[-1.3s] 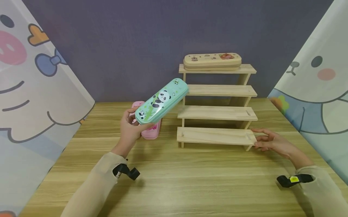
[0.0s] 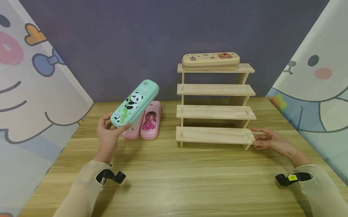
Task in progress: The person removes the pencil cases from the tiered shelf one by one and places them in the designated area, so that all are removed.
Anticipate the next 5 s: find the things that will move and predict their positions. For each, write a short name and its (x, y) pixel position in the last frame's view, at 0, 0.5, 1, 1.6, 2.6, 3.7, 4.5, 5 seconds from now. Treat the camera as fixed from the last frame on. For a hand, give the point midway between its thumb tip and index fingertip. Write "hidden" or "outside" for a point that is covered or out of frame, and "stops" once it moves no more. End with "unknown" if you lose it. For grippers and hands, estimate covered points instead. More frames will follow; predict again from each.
mint green panda pencil case: (135, 104) (125, 105) (118, 107) (115, 108) (116, 115) (117, 120) (119, 120) (121, 117)
left hand: (118, 121) (110, 121) (104, 122) (101, 125) (101, 127) (106, 132) (108, 132) (103, 126)

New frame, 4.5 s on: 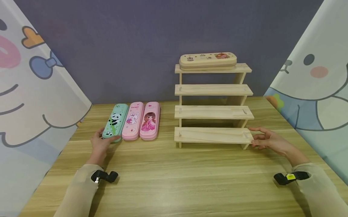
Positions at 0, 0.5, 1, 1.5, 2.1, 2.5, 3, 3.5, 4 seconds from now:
left hand: (106, 134) (102, 127) (100, 109) (114, 97) (138, 84) (153, 77) (166, 68) (181, 62) (185, 57)

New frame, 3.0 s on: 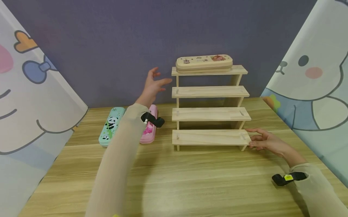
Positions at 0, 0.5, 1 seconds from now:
left hand: (163, 70) (177, 64) (182, 59)

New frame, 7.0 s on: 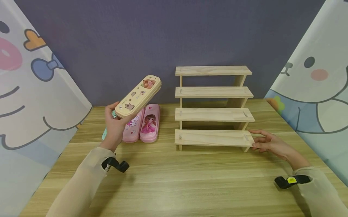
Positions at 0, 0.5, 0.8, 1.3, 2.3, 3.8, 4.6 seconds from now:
cream cartoon pencil case: (138, 97) (134, 100) (130, 102) (125, 104) (111, 110) (95, 119) (95, 126)
left hand: (123, 108) (119, 112) (115, 114) (111, 116) (97, 122) (81, 130) (82, 137)

